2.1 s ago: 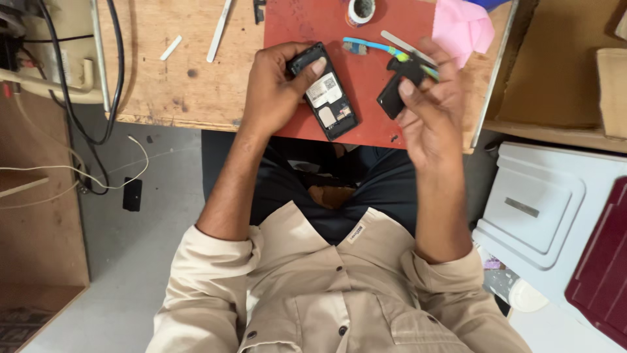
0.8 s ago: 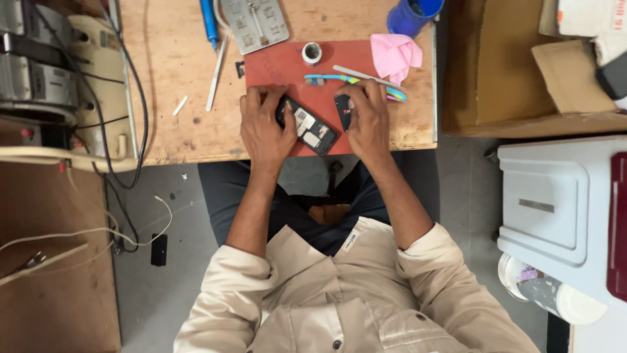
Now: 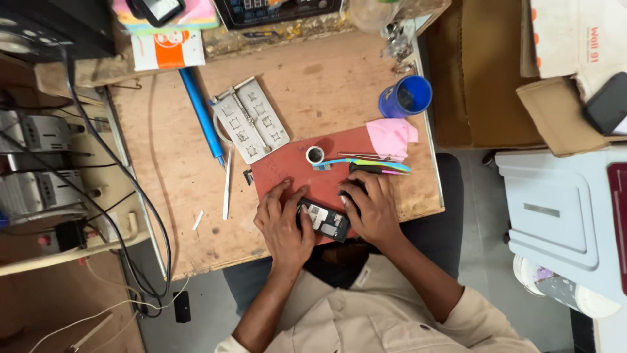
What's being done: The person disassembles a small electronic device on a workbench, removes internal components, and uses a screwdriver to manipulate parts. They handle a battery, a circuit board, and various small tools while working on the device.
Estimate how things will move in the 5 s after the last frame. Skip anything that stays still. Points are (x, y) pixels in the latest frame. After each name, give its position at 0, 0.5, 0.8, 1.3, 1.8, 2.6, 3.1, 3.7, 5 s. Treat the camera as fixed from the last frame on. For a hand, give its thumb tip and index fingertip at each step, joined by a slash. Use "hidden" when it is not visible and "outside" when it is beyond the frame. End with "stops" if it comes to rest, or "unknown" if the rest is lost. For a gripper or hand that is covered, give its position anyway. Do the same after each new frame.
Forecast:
black phone with open back: (321, 219) (332, 221) (344, 219) (348, 211) (348, 209) (334, 216) (325, 221) (325, 221) (329, 224)
flat black phone battery: (350, 201) (369, 188) stops
black and purple screwdriver: (374, 170) (374, 170) (374, 170) (374, 170) (374, 170) (374, 170) (374, 170) (388, 161) (369, 193)
blue plastic cup: (405, 98) (389, 97) (326, 110) stops
left hand: (305, 211)/(304, 187) (314, 212)/(314, 189) (326, 208)/(324, 188) (330, 202)/(328, 183) (329, 200)/(326, 182) (330, 232)/(314, 198) (320, 245)/(314, 212) (305, 220)/(303, 202) (332, 218)/(326, 212)
right hand: (345, 199)/(344, 186) (380, 118)/(423, 73) (346, 151)/(361, 88) (369, 90)/(385, 45) (442, 43)/(436, 34) (412, 106)/(409, 107) (333, 191)/(333, 189) (384, 172)/(389, 162) (357, 203)/(383, 177)

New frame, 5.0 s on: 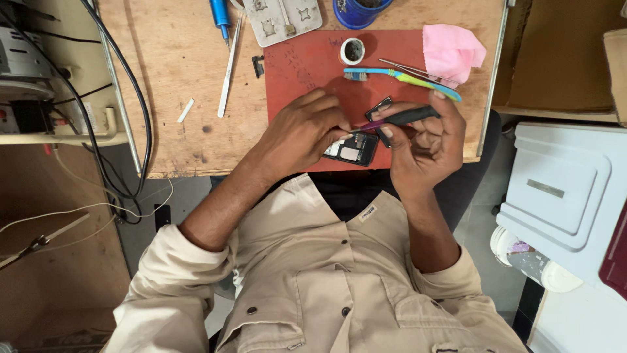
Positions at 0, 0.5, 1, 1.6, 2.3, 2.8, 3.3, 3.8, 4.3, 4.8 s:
black phone with open back: (343, 146) (342, 145) (339, 145) (332, 140) (334, 136) (333, 137) (335, 138) (336, 138) (332, 137) (330, 137)
black and purple screwdriver: (397, 119) (386, 119) (366, 126) (367, 124) (368, 121) (367, 120) (367, 120) (366, 119) (364, 122) (362, 125)
left hand: (347, 140)/(343, 131) (346, 138)/(342, 128) (331, 134)/(344, 122) (306, 160)/(321, 116) (304, 155)/(321, 131) (307, 156)/(320, 132) (312, 157)/(320, 133) (312, 156)/(321, 133) (321, 161)/(317, 130) (315, 144)/(316, 117)
right hand: (386, 123)/(433, 91) (382, 122)/(406, 95) (365, 127)/(363, 111) (363, 130)/(355, 124) (344, 121)/(367, 103) (364, 118)/(358, 104) (367, 125)/(354, 123) (348, 128)/(366, 102) (363, 118)/(354, 107) (355, 121)/(356, 113)

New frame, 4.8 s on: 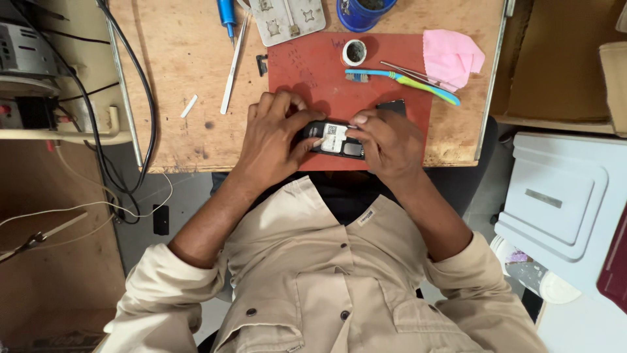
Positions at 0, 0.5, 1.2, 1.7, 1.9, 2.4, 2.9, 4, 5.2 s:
black phone with open back: (334, 138) (333, 139) (342, 137) (340, 137) (337, 138) (339, 142) (339, 141) (348, 143) (352, 141)
black and purple screwdriver: (365, 128) (363, 131) (336, 171) (336, 170) (339, 171) (353, 182) (350, 178) outside outside
left hand: (319, 144)/(321, 118) (319, 144)/(322, 116) (311, 153)/(325, 117) (316, 149)/(326, 116) (316, 150)/(325, 118) (313, 154)/(319, 120) (318, 156)/(318, 120) (325, 165)/(327, 122) (330, 162)/(329, 119)
right hand: (359, 123)/(361, 114) (358, 132)/(348, 120) (341, 167)/(337, 156) (339, 163)/(333, 152) (346, 166)/(338, 152) (366, 169)/(352, 160) (364, 166)/(347, 157) outside outside

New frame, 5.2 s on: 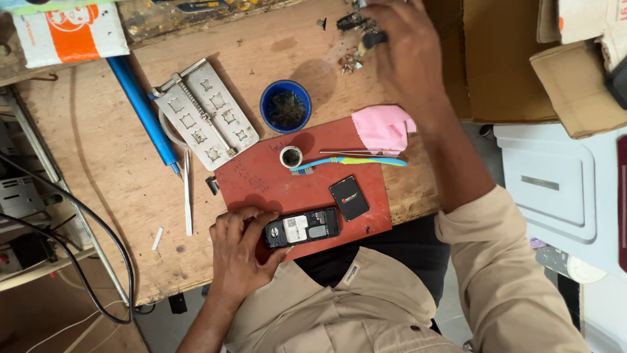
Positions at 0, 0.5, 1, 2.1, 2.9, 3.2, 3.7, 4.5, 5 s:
black and purple screwdriver: (376, 38) (396, 9) (365, 10) (319, 238) (318, 247) (348, 226) (331, 231) (330, 234) (338, 218)
left hand: (287, 252)/(274, 217) (288, 251)/(275, 216) (290, 251)/(276, 215) (276, 242)/(261, 208) (277, 240)/(265, 210) (295, 252)/(296, 235) (295, 248)/(303, 236) (294, 244)/(299, 234) (303, 238)/(302, 234)
right hand: (394, 41)/(369, 14) (404, 16)/(392, 3) (380, 11)/(383, 4) (326, 231)/(309, 224) (322, 241)/(306, 227) (338, 228)/(343, 215) (327, 231)/(339, 216) (329, 230)/(341, 230) (336, 221)/(359, 189)

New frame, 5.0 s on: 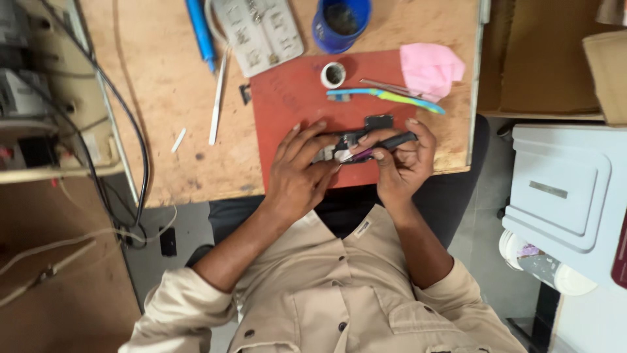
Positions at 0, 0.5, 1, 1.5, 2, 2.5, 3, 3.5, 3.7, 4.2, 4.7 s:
black phone with open back: (336, 149) (336, 147) (342, 137) stops
black and purple screwdriver: (382, 146) (404, 132) (516, 54) outside (458, 15) outside outside outside outside outside outside
left hand: (336, 170)/(336, 165) (334, 162)/(336, 162) (418, 69)/(427, 58) (439, 57)/(451, 26) (370, 90)/(376, 71) (314, 113)/(319, 100) (293, 115)/(295, 107) (296, 115)/(299, 106) (298, 118)/(301, 109) stops
right hand: (378, 149)/(411, 117) (400, 131)/(427, 100) (502, 56)/(510, 45) (495, 8)/outside (460, 23)/(473, 5) (471, 12)/outside outside (457, 5)/outside (466, 3)/outside outside (484, 3)/outside

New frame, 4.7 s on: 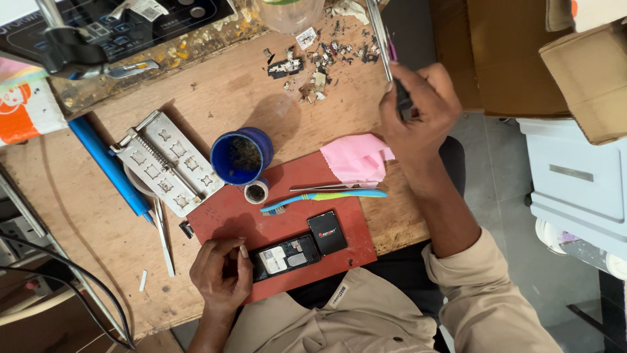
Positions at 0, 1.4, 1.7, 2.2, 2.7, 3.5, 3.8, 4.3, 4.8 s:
black and purple screwdriver: (398, 78) (347, 94) (354, 91) (328, 103) (293, 90) (298, 67) (296, 67) (302, 43) (279, 218)
black scrap phone component: (284, 68) (284, 68) (284, 68) (284, 68) (269, 66) (248, 61) stops
right hand: (394, 86)/(397, 62) (348, 106)/(346, 83) (356, 102)/(360, 84) (333, 104)/(324, 94) (299, 84)/(289, 70) (302, 61)/(284, 52) (300, 58)/(284, 54) (310, 49)/(296, 43) (287, 213)/(275, 206)

